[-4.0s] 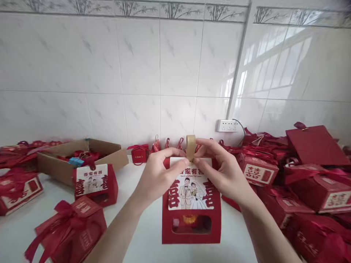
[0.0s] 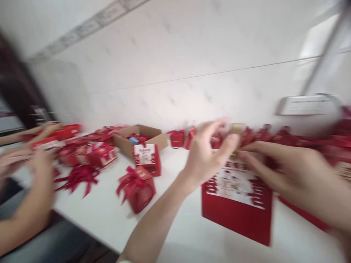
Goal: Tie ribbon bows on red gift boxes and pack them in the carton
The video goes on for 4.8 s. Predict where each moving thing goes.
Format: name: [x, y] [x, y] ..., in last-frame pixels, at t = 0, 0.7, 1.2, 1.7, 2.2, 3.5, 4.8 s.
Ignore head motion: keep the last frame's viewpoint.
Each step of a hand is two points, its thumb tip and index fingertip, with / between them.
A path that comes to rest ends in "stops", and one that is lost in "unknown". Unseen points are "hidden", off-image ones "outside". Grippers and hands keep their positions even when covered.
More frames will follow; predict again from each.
red wedding gift bag with gold handle: [237, 196] [242, 174] [254, 177] [256, 178] [255, 180] [249, 178] hidden
left hand: [238, 136]/[233, 124] [344, 261]/[346, 223] outside outside outside [234, 134]/[226, 130] [288, 200]/[276, 123]
right hand: [239, 156]/[241, 163] [252, 157]/[244, 162] [263, 156]/[257, 161] [267, 158]/[256, 161] [265, 157]/[256, 161] [261, 143]/[253, 152] unknown

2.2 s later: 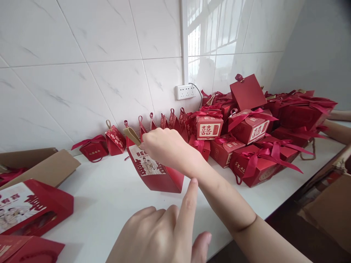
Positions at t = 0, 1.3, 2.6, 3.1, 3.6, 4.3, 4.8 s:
red wedding gift bag with gold handle: [155, 167] [137, 176] hidden [112, 160] [137, 159] [116, 134] [169, 179]
left hand: [199, 224]/[192, 183] [91, 142]/[96, 136] [127, 199]/[105, 121] [134, 190]/[66, 106] [125, 219]/[111, 147] [81, 136]/[107, 129] unknown
right hand: [157, 145]/[153, 151] [138, 137]/[138, 147] unknown

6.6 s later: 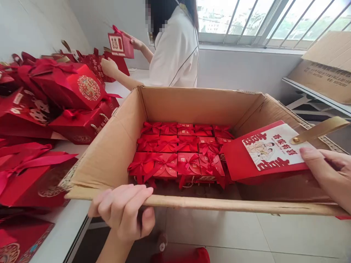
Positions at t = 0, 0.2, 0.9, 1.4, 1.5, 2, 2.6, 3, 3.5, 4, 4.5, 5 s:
red wedding gift bag with gold handle: hidden hidden hidden hidden hidden [209, 160] [113, 162] [120, 170] [152, 184] [112, 131] [163, 143] [170, 184]

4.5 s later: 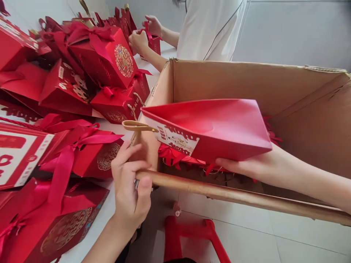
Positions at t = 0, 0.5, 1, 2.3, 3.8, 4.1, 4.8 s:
red wedding gift bag with gold handle: [208, 130] [202, 170] [186, 164] [197, 127] hidden hidden hidden
left hand: [147, 175]/[150, 163] [143, 184]/[148, 172] [147, 190]/[149, 173] [141, 178]/[127, 180] unknown
right hand: [218, 159]/[219, 145] [222, 183]/[213, 159] [199, 173]/[193, 151] [225, 104]/[215, 121] unknown

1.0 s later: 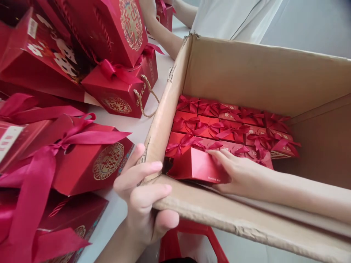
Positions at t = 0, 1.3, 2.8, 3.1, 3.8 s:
red wedding gift bag with gold handle: [197, 167] [264, 132] hidden hidden hidden
right hand: [215, 179]/[206, 152] [295, 97]/[264, 122] unknown

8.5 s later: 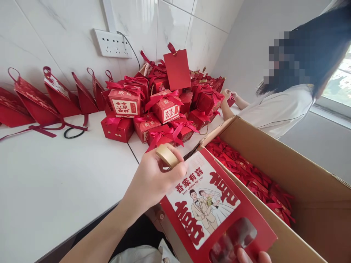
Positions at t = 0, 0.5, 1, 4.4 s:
red wedding gift bag with gold handle: [214, 212] [213, 211] [300, 182] hidden
left hand: [188, 164]/[179, 164] [185, 152]/[179, 161] [208, 147]/[209, 141] unknown

